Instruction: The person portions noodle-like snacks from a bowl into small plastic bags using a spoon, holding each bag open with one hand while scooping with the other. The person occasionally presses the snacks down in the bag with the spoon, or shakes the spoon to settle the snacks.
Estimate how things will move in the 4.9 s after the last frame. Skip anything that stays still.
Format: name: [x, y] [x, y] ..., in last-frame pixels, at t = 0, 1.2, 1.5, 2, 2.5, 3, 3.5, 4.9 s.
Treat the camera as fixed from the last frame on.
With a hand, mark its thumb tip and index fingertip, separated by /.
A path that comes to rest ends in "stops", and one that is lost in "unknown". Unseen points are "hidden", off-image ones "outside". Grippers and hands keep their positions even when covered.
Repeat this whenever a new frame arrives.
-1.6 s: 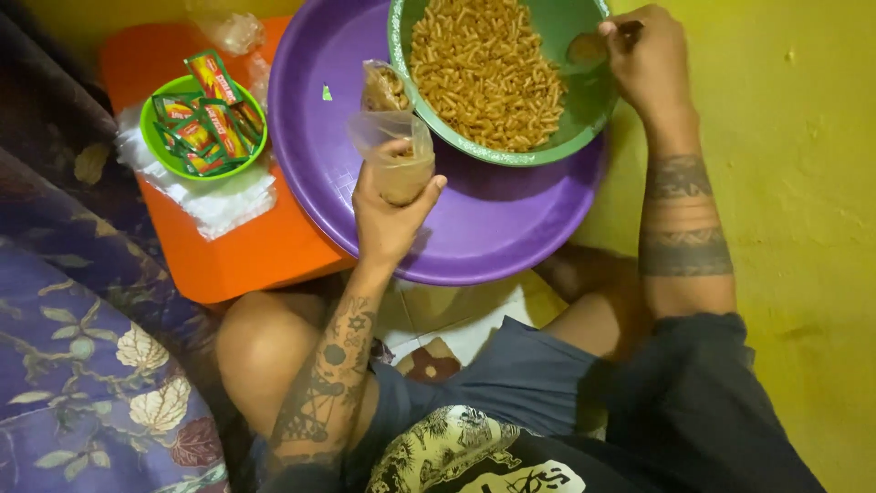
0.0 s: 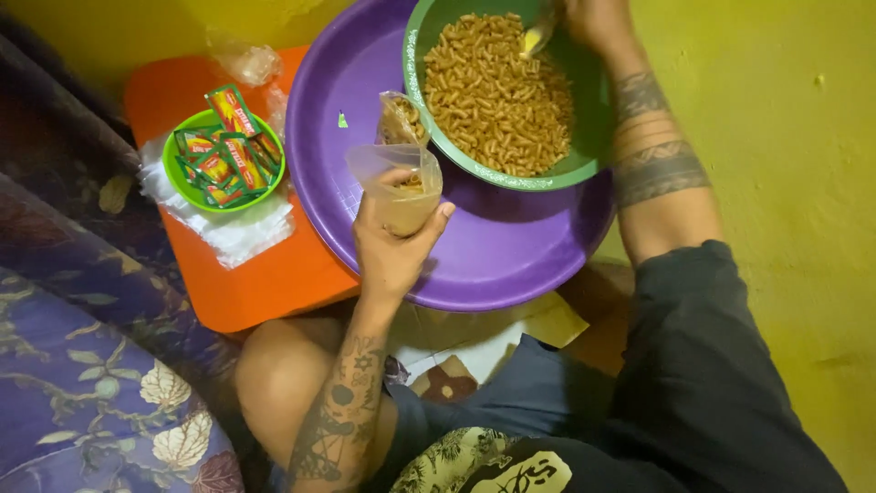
metal spoon: [543, 26] [570, 75] [571, 77] [601, 76] [591, 66] [493, 135] [472, 183] [523, 170]
clear plastic bag of snacks: [400, 189] [370, 208] [382, 209] [377, 168] [446, 171] [440, 165] [438, 178] [446, 167]
left hand: [447, 212]/[410, 175] [420, 246]/[382, 209] [424, 256]/[392, 212] [425, 241]/[407, 188] [475, 218]/[455, 200] [467, 213]/[436, 180] [470, 222]/[442, 180] [462, 219]/[440, 159]
right hand: outside [571, 60]/[560, 79] [579, 58]/[562, 76] [609, 49]/[591, 73] [600, 42]/[580, 60] [471, 140]/[473, 147] [457, 185]/[448, 190] [520, 172]/[497, 168]

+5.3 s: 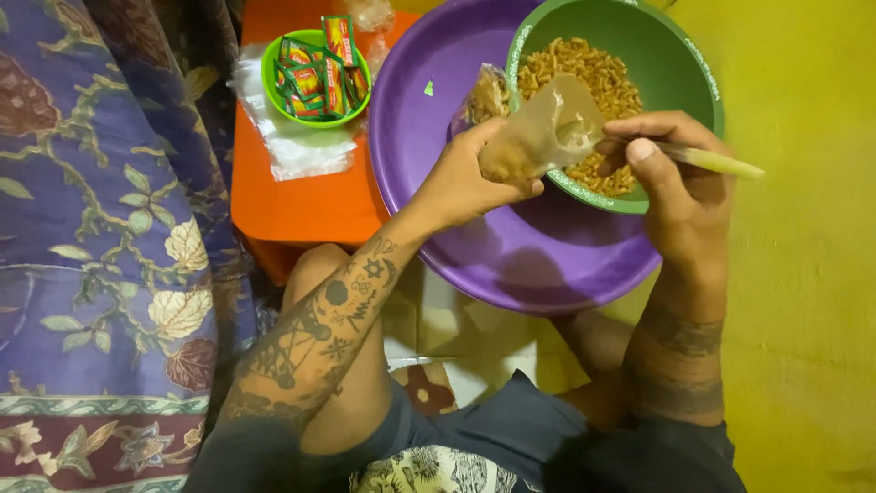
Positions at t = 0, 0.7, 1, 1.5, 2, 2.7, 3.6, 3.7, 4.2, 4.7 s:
metal spoon: [649, 145] [586, 154] [610, 151] [588, 153] [577, 159] [638, 137] [661, 135] [665, 132] [711, 112] [559, 151]
clear plastic bag of snacks: [541, 134] [525, 145] [525, 140] [523, 141] [519, 146] [512, 133] [443, 105] [452, 107] [517, 146] [501, 144]
left hand: [537, 195]/[533, 135] [537, 190]/[526, 144] [535, 188]/[521, 144] [540, 190]/[526, 144] [538, 191]/[527, 142] [522, 185]/[502, 129] [452, 159]/[445, 117] [459, 162]/[453, 124] [511, 193]/[503, 167] [510, 194]/[492, 159]
right hand: [633, 149]/[617, 129] [553, 147]/[542, 144] [589, 138]/[573, 145] [560, 145]/[545, 147] [557, 149]/[539, 157] [623, 123]/[592, 124] [666, 125]/[645, 136] [670, 120]/[649, 131] [715, 97]/[681, 108] [545, 147]/[530, 141]

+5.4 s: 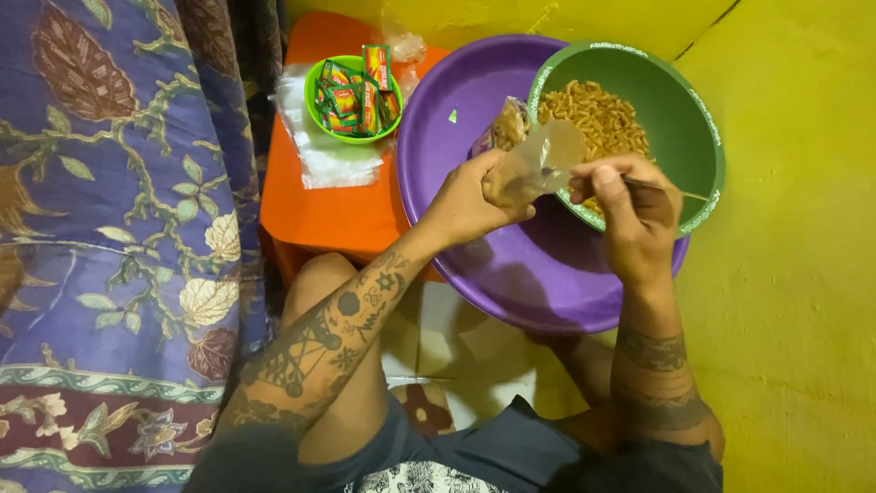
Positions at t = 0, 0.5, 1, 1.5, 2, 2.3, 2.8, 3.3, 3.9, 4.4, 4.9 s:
metal spoon: [616, 181] [597, 187] [590, 182] [590, 178] [583, 191] [614, 183] [617, 180] [608, 180] [575, 192] [578, 188] [585, 187]
clear plastic bag of snacks: [534, 166] [533, 173] [531, 173] [532, 178] [529, 178] [529, 172] [526, 166] [538, 180] [526, 185] stops
left hand: [535, 212]/[515, 182] [545, 219]/[531, 177] [541, 217]/[532, 174] [543, 216]/[531, 179] [544, 216]/[532, 179] [539, 214]/[524, 183] [531, 208]/[522, 168] [540, 215]/[530, 179] stops
right hand: [600, 166]/[577, 166] [569, 180]/[551, 179] [569, 174]/[548, 170] [571, 169]/[550, 163] [557, 185]/[545, 185] [591, 173]/[567, 168] [593, 167]/[565, 161] [585, 168]/[562, 172] [548, 185]/[528, 182] [550, 181]/[537, 178] [550, 180]/[540, 176]

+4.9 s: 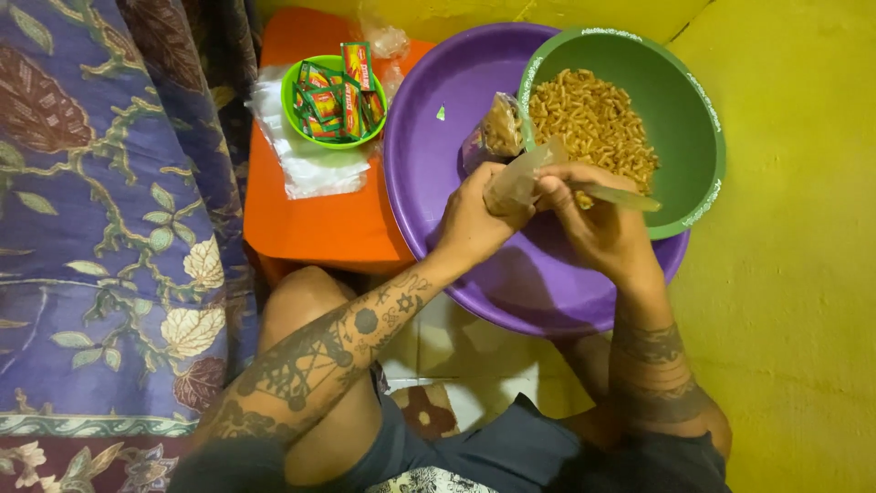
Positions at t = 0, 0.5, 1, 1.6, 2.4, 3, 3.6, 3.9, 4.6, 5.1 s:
metal spoon: [578, 188] [588, 179] [598, 183] [567, 193] [604, 181] [571, 194] [602, 180] [578, 193] [593, 184] [580, 187]
left hand: [533, 211]/[516, 181] [530, 215]/[517, 182] [532, 210]/[513, 177] [532, 215]/[515, 175] [535, 211]/[519, 178] [540, 212]/[521, 183] [537, 213]/[521, 181] [541, 227]/[526, 196] stops
right hand: [541, 181]/[531, 177] [551, 169]/[535, 167] [566, 172]/[541, 173] [532, 186]/[522, 193] [573, 162]/[546, 158] [547, 184]/[534, 175] [572, 163]/[542, 160] [553, 190]/[535, 189] [566, 175]/[540, 175] [548, 180]/[539, 193]

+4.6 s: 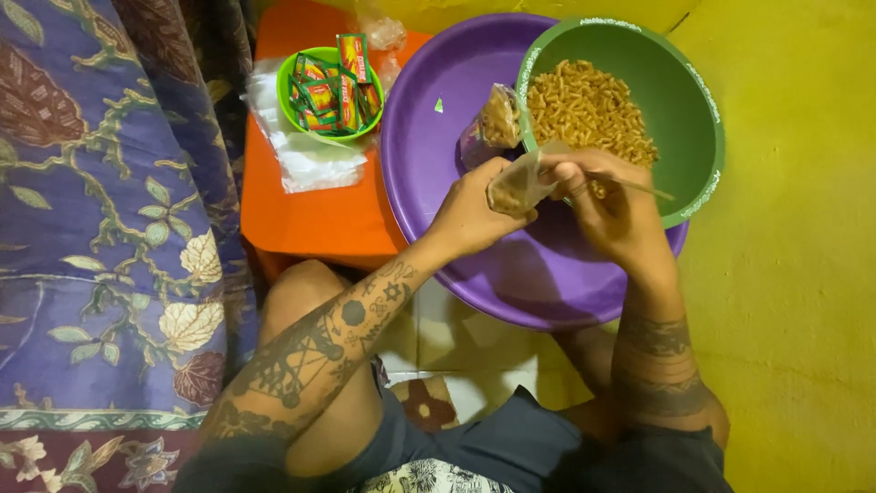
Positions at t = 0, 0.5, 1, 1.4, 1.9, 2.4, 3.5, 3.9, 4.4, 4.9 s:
metal spoon: [591, 175] [578, 178] [568, 189] [580, 177] [578, 177] [598, 172] [648, 138] [666, 128] [662, 131] [677, 121]
clear plastic bag of snacks: [521, 182] [521, 183] [517, 186] [519, 184] [520, 184] [520, 183] [507, 158] [506, 157] [515, 153] [520, 165]
left hand: [536, 214]/[521, 186] [536, 216]/[524, 185] [539, 220]/[523, 191] [534, 219]/[522, 190] [525, 223]/[523, 189] [536, 217]/[521, 183] [517, 202]/[504, 169] [526, 204]/[514, 183] [540, 198]/[524, 170] [526, 213]/[514, 182]
right hand: [564, 166]/[538, 167] [546, 172]/[537, 185] [538, 183]/[519, 180] [551, 167]/[530, 165] [552, 171]/[532, 168] [562, 157]/[536, 156] [637, 133]/[618, 164] [662, 117]/[633, 131] [659, 119]/[632, 131] [665, 110]/[638, 126]

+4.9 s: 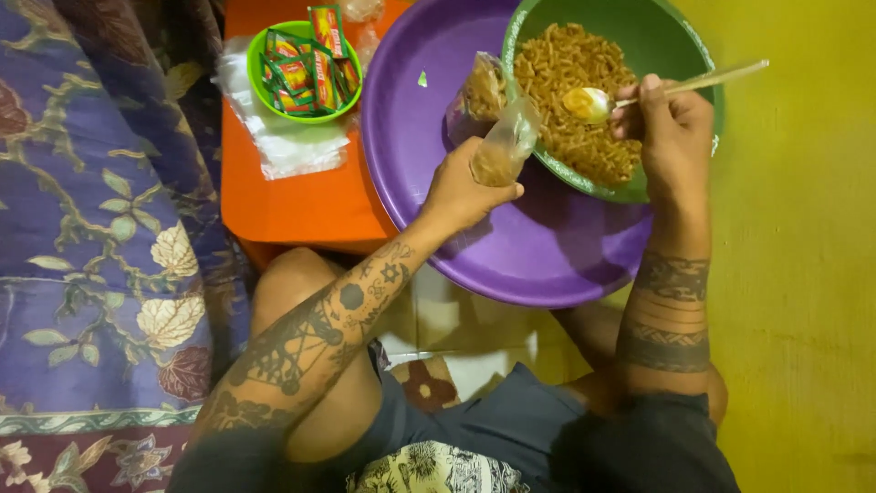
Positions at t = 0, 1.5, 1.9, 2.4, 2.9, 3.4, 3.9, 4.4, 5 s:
metal spoon: [662, 89] [506, 174] [510, 170] [508, 163] [523, 157] [515, 162] [498, 173] [490, 175] [497, 165]
clear plastic bag of snacks: [504, 144] [481, 189] [486, 185] [486, 181] [489, 176] [486, 177] stops
left hand: [512, 193]/[499, 162] [472, 188]/[480, 189] [473, 183]/[485, 170] [472, 176]/[491, 158] [467, 166]/[489, 157] [463, 159]/[492, 158] [466, 160]/[493, 160] [461, 163]/[490, 158] [460, 159]/[485, 154]
right hand: [650, 77]/[623, 96] [494, 186]/[485, 178] [503, 180]/[492, 173] [510, 174]/[500, 166] [523, 166]/[506, 158] [511, 168]/[500, 162] [497, 180]/[485, 176] [490, 185]/[477, 178] [501, 179]/[487, 169]

